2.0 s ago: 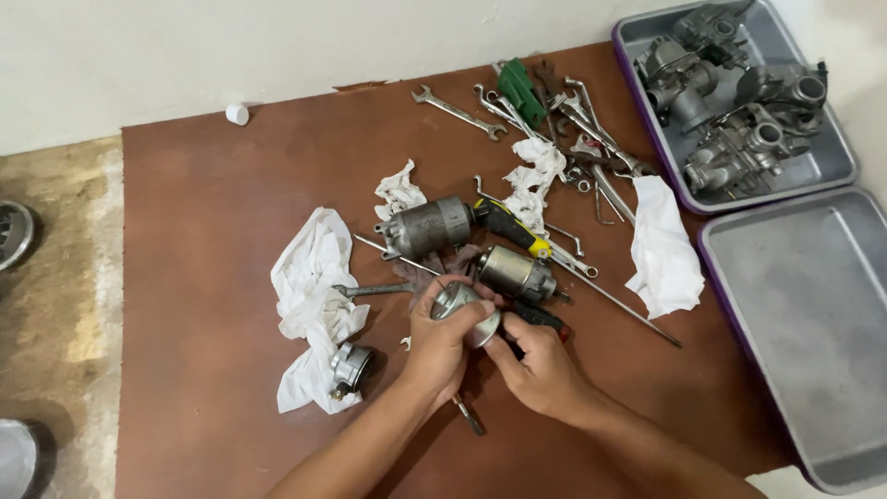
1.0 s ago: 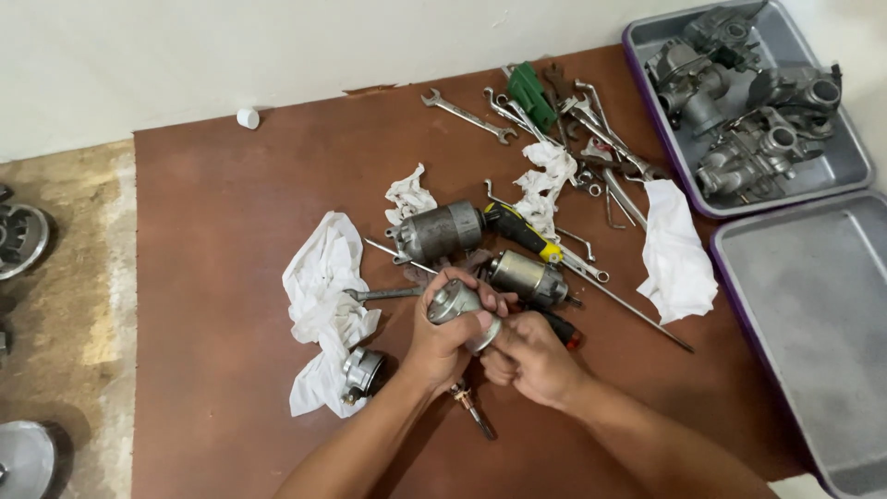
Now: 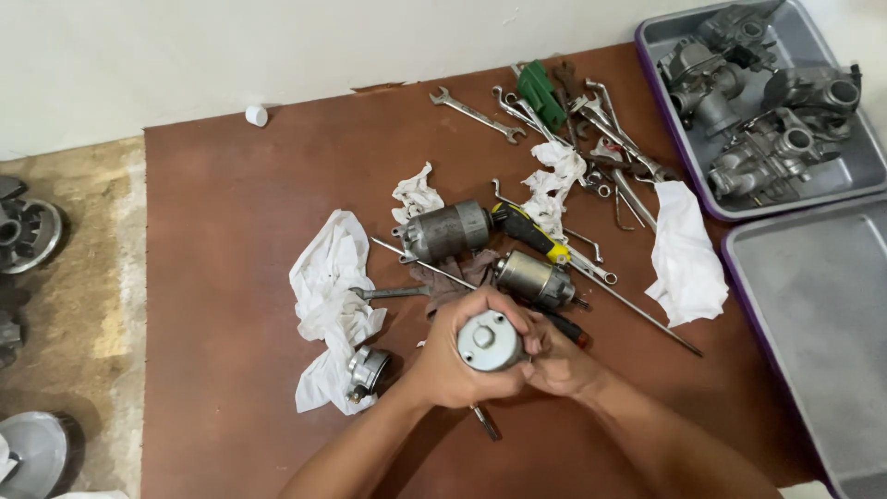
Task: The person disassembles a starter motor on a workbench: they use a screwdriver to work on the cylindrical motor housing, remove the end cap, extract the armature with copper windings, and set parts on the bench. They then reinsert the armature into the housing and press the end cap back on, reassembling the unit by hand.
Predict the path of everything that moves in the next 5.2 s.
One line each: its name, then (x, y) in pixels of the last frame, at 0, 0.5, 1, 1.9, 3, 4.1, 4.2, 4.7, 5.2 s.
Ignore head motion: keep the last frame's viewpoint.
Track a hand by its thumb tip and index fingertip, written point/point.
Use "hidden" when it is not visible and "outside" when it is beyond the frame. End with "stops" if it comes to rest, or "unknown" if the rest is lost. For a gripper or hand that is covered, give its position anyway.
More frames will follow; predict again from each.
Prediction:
silver cylindrical motor housing: (489, 341) (481, 326) (459, 290) (308, 247) (313, 248) (323, 246) (324, 243) (336, 243) (355, 247)
dark worn armature: hidden hidden (504, 317) (501, 351) (488, 341) (499, 373) (497, 382) stops
shiny armature with copper windings: (480, 413) (480, 413) (480, 413) (480, 413) (480, 413) (480, 413) (480, 413) (443, 409) (439, 366)
left hand: (524, 374)/(519, 332) (529, 357)/(512, 317) (482, 283)/(456, 256) (269, 214)/(289, 211) (265, 215)/(307, 213) (276, 212)/(319, 209) (276, 209)/(320, 207) (292, 207)/(329, 209) (318, 204)/(349, 209)
right hand: (515, 363)/(493, 322) (511, 355)/(515, 364) (511, 323)/(528, 358) (523, 373)/(524, 350) (499, 360)/(496, 338) (492, 403)/(507, 359) (474, 416)/(495, 377) (473, 390)/(474, 372) (479, 330)/(492, 304)

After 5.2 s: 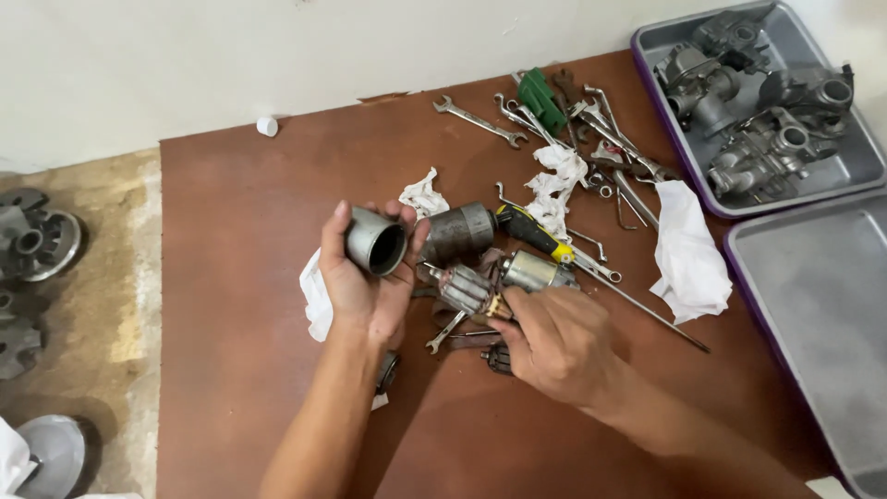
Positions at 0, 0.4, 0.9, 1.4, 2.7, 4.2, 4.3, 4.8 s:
silver cylindrical motor housing: (373, 241) (384, 238) (420, 254) (423, 252) (435, 285) (421, 252) (421, 252) (428, 256)
shiny armature with copper windings: (468, 291) (444, 267) (448, 271) (450, 273) hidden (452, 268) (453, 270) (467, 270)
left hand: (339, 200)/(367, 204) (353, 200)/(375, 201) (414, 222)/(422, 226) (419, 224)/(423, 221) (482, 286)/(445, 252) (417, 226)/(418, 219) (420, 227)/(420, 218) (435, 239)/(425, 219)
right hand: (492, 317)/(504, 294) (465, 286)/(474, 267) (452, 277)/(461, 258) (451, 279)/(461, 259) (465, 300)/(480, 318) (450, 278)/(462, 256) (446, 276)/(461, 261) (464, 273)/(474, 309)

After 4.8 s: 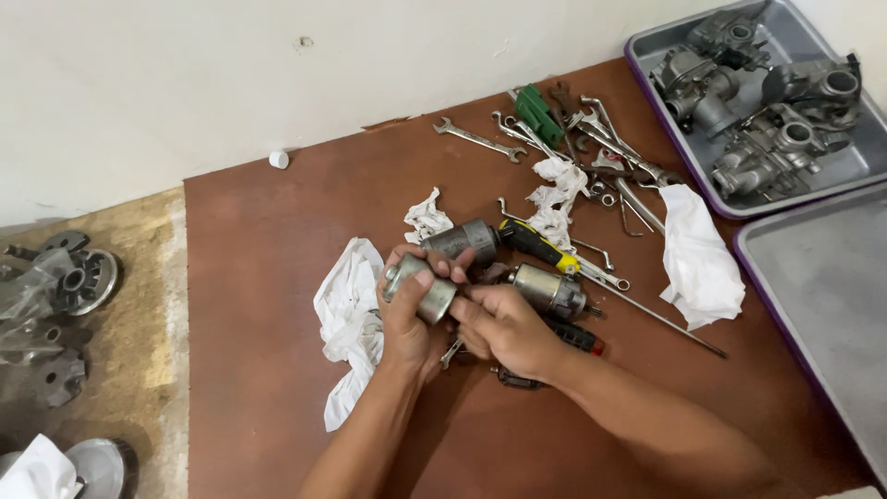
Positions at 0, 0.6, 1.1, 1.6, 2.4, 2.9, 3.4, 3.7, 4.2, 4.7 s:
silver cylindrical motor housing: (421, 288) (425, 292) (424, 300) (429, 280) (435, 285) stops
shiny armature with copper windings: (462, 298) (460, 317) (465, 327) (442, 292) (439, 299) (441, 300) (443, 301) (446, 299) (448, 306) (455, 311)
left hand: (425, 272)/(418, 253) (432, 281)/(424, 260) (433, 298)/(426, 267) (387, 244)/(433, 251) (403, 258)/(448, 260) (406, 262)/(448, 261) (407, 255)/(454, 256) (408, 254)/(456, 259) (403, 251)/(450, 261) (405, 254)/(449, 265)
right hand: (459, 301)/(472, 335) (441, 324)/(467, 323) (468, 300)/(462, 346) (454, 375)/(454, 352) (451, 332)/(451, 276) (454, 340)/(453, 273) (455, 339)/(455, 273) (456, 344)/(460, 272) (456, 356)/(460, 273) (454, 341)/(458, 276)

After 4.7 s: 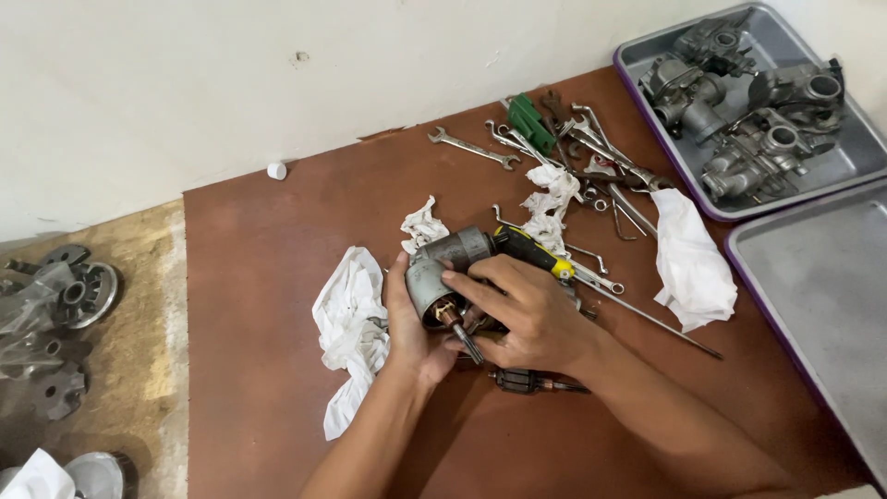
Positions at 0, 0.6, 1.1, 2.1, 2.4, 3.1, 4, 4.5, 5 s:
silver cylindrical motor housing: (434, 290) (434, 287) (442, 278) (455, 312) (477, 349) (477, 334) (441, 312) (439, 315) (402, 300)
shiny armature with copper windings: (448, 313) (454, 306) (485, 295) hidden hidden hidden hidden hidden hidden
left hand: (397, 257)/(441, 268) (394, 252)/(437, 258) (370, 277)/(426, 242) (505, 341)/(456, 271) (488, 372)/(499, 323) (487, 340)/(501, 309) (487, 302)/(452, 283) (491, 313)/(448, 285) (448, 286)/(405, 272)
right hand: (445, 342)/(448, 278) (447, 316)/(450, 271) (474, 299)/(481, 256) (487, 327)/(478, 330) (478, 338)/(493, 326) (482, 321)/(462, 308) (454, 342)/(457, 276) (455, 344)/(457, 280) (501, 272)/(497, 224)

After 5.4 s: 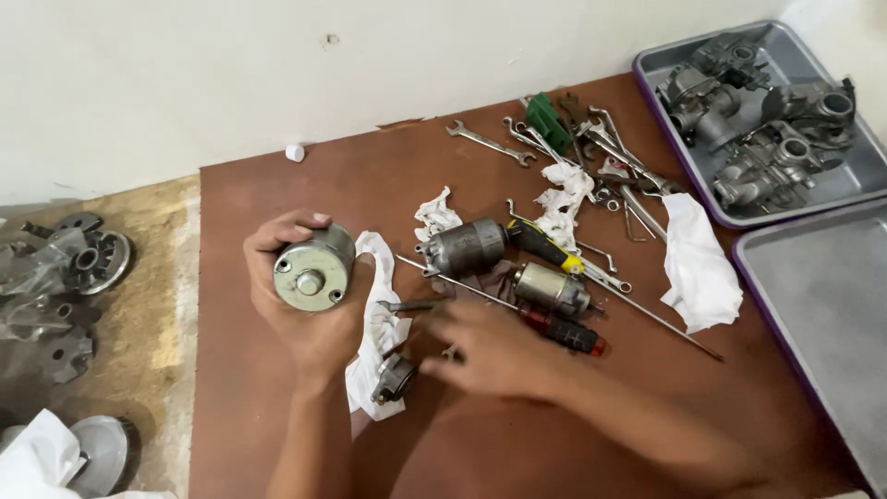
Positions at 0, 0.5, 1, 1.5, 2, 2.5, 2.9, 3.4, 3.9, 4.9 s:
silver cylindrical motor housing: (315, 270) (348, 276) (426, 298) (433, 295) (354, 266) (362, 272) (383, 295) (367, 280) (351, 270) (394, 305)
shiny armature with copper windings: hidden hidden hidden hidden (406, 261) (412, 270) (440, 280) (418, 281) (403, 277) (451, 294)
cast metal motor end cap: (394, 378) (412, 358) (473, 270) (483, 264) (484, 256) (476, 265) (477, 270) (476, 274) (486, 282) (478, 290)
left hand: (368, 253)/(307, 241) (390, 268)/(344, 254) (463, 289)/(434, 268) (485, 295)/(441, 269) (397, 296)/(338, 230) (401, 308)/(347, 237) (431, 335)/(370, 265) (403, 322)/(357, 246) (377, 316)/(341, 234) (439, 350)/(387, 277)
right hand: (421, 367)/(426, 327) (432, 378)/(426, 340) (496, 252)/(484, 242) (506, 255)/(481, 232) (516, 249)/(487, 222) (506, 285)/(474, 232) (501, 290)/(475, 236) (496, 294)/(476, 242) (504, 316)/(484, 252) (493, 328)/(483, 260)

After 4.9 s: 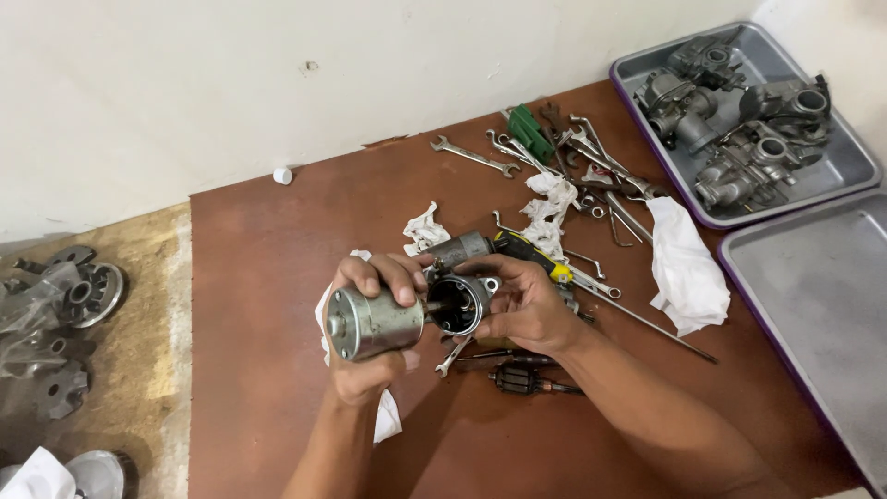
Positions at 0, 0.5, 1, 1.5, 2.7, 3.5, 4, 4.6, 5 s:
silver cylindrical motor housing: (374, 322) (385, 323) (391, 328) (399, 328) (465, 350) (469, 351) stops
left hand: (422, 364)/(366, 294) (439, 361)/(383, 301) (444, 367)/(391, 307) (449, 366)/(404, 315) (494, 369)/(489, 332) (493, 373)/(488, 334) (494, 375)/(489, 336) (492, 379)/(489, 338) (498, 366)/(491, 328)
right hand: (478, 338)/(465, 271) (477, 336)/(465, 272) (478, 327)/(462, 269) (479, 321)/(462, 276) (488, 300)/(469, 279) (491, 305)/(463, 273) (492, 312)/(455, 261) stops

